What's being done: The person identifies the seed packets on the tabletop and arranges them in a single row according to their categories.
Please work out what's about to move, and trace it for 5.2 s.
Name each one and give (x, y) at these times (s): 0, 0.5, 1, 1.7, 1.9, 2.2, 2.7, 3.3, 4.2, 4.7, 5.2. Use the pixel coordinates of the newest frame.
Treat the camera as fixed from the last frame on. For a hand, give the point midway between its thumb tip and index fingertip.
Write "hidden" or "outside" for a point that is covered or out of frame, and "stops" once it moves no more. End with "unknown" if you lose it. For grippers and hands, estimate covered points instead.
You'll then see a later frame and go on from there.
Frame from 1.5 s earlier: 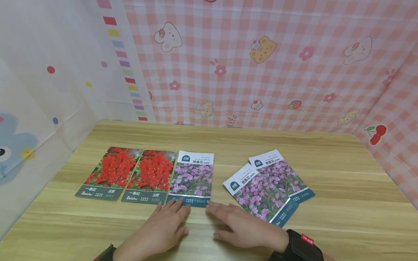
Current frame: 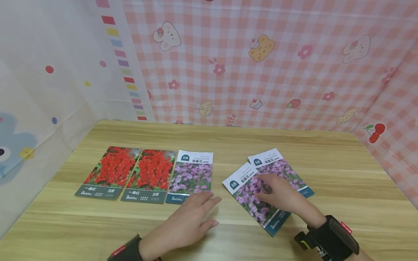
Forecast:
purple flower seed packet: (259, 194) (259, 194) (259, 194) (261, 194) (261, 194) (259, 194) (256, 191) (245, 190) (239, 191) stops
left hand: (218, 207) (227, 214) (228, 212) (223, 209) (223, 208) (223, 207) (222, 208) (220, 204) (213, 196) (212, 195) (211, 194)
right hand: (253, 183) (266, 187) (268, 189) (273, 191) (275, 190) (274, 190) (273, 187) (264, 188) (258, 200) (257, 201) (254, 200)

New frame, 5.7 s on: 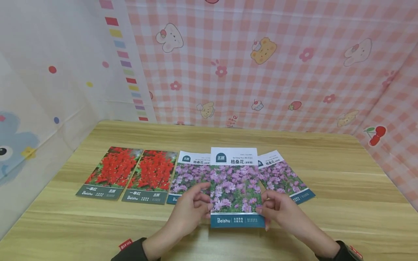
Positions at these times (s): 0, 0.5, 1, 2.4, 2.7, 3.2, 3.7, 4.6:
purple flower seed packet: (236, 186) (238, 184) (245, 174) (235, 183) stops
left hand: (210, 192) (211, 191) (213, 189) (219, 226) (220, 226) (220, 225) (222, 224) (236, 221)
right hand: (255, 206) (256, 203) (261, 193) (254, 193) (253, 197) (253, 197) (260, 190) (283, 179)

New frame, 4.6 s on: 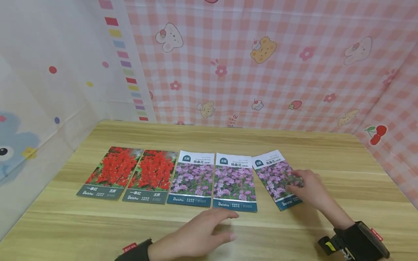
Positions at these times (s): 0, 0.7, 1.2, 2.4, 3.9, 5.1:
purple flower seed packet: (282, 177) (282, 177) (282, 178) (285, 175) (249, 184) (244, 191)
left hand: (236, 220) (238, 220) (237, 220) (235, 221) (230, 207) (221, 205)
right hand: (284, 178) (294, 183) (295, 186) (306, 187) (273, 198) (265, 214)

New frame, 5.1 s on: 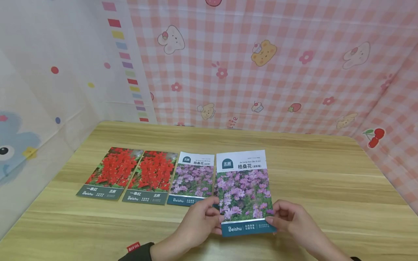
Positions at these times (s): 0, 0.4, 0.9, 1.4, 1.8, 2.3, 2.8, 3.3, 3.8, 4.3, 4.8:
purple flower seed packet: (244, 192) (244, 193) (245, 187) (260, 173) (271, 170) (277, 178) (278, 185) stops
left hand: (221, 206) (221, 204) (221, 204) (227, 205) (231, 214) (239, 226) (248, 236) (252, 241) (247, 242) unknown
right hand: (265, 215) (263, 216) (265, 210) (276, 196) (287, 191) (293, 196) (293, 201) (293, 204) stops

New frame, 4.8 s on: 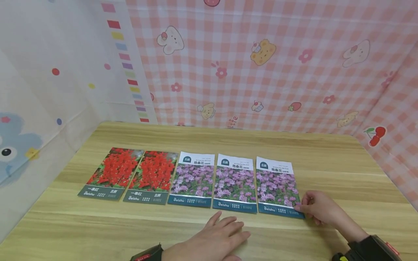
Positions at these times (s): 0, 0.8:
left hand: (244, 241) (254, 241)

